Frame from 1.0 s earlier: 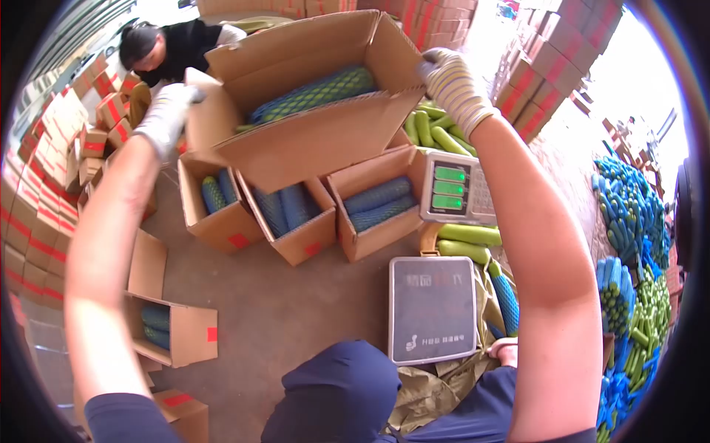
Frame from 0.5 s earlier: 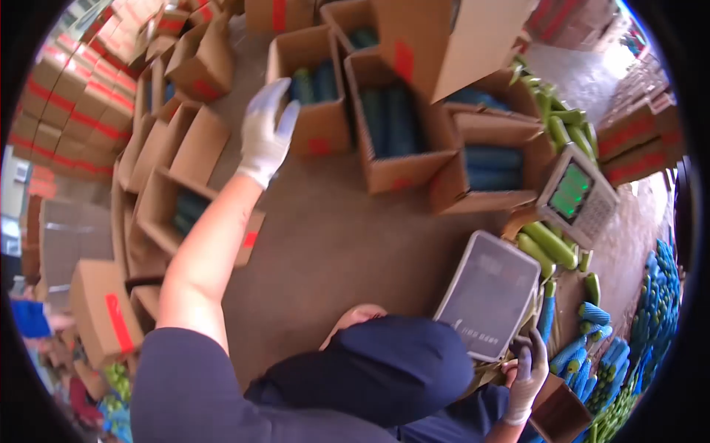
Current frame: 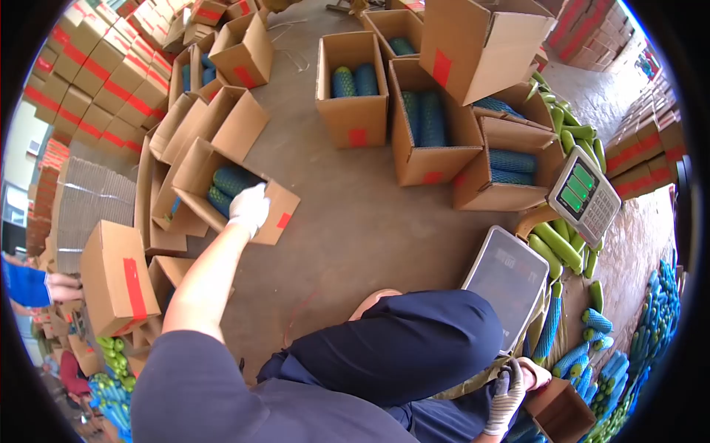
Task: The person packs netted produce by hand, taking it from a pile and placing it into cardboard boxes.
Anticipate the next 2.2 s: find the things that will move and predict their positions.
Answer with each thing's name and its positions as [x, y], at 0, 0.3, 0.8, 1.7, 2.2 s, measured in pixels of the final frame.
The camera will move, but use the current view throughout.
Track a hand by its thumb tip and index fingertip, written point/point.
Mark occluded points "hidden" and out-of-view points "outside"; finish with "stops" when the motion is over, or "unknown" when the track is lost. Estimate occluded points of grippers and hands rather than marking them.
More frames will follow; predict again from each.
open cardboard box with netted gourds: [233, 194] [237, 193] [225, 217] stops
empty cardboard box with red tape: [117, 277] [117, 277] [117, 277] [127, 258] [596, 371]
left hand: [268, 199]/[261, 189] [271, 213]/[261, 200] [153, 257]/[153, 252] [91, 249]/[91, 224] outside
right hand: [506, 374]/[514, 360] [502, 376]/[507, 364] [488, 395]/[496, 385] [467, 408]/[477, 397] outside

